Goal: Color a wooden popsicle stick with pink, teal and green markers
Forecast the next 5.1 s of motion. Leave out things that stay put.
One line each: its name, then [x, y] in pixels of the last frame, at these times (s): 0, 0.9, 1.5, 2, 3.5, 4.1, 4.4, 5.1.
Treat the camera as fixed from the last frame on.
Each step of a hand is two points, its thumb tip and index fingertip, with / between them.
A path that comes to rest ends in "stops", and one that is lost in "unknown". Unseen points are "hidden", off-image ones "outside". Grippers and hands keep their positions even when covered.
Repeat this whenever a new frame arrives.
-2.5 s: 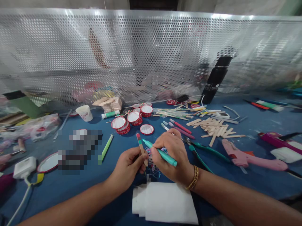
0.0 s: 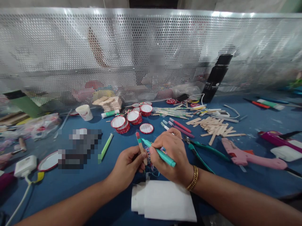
teal marker: [159, 153] [159, 155] [157, 155] [158, 154] [159, 154] [164, 146] [170, 144] [166, 144]
right hand: [152, 148]/[155, 152] [151, 150]/[154, 155] [150, 150]/[154, 155] [151, 149]/[155, 154] [152, 149]/[155, 154] [158, 142]/[161, 147] [164, 137]/[167, 144] [161, 139]/[164, 145]

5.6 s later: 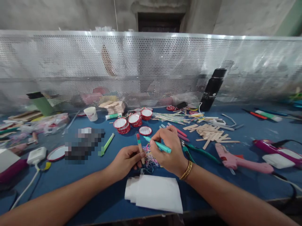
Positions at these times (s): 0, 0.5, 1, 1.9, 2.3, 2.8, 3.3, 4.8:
teal marker: [157, 144] [157, 146] [155, 150] [155, 149] [155, 150] [155, 150] [155, 150] [153, 139]
right hand: [153, 140]/[155, 146] [153, 143]/[156, 146] [150, 147]/[153, 151] [150, 146]/[152, 152] [150, 147]/[153, 152] [151, 146]/[153, 152] [150, 145]/[152, 151] [144, 147]/[144, 147]

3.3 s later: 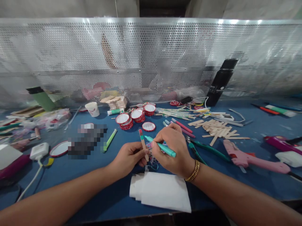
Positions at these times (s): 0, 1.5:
teal marker: [160, 146] [157, 135]
right hand: [155, 142]/[157, 147] [148, 143]/[148, 143]

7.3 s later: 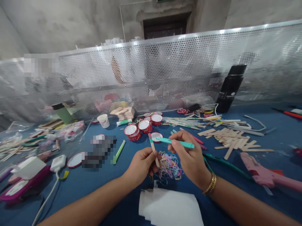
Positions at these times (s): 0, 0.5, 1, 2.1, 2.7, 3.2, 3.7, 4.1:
right hand: [174, 139]/[170, 141] [169, 142]/[169, 150] stops

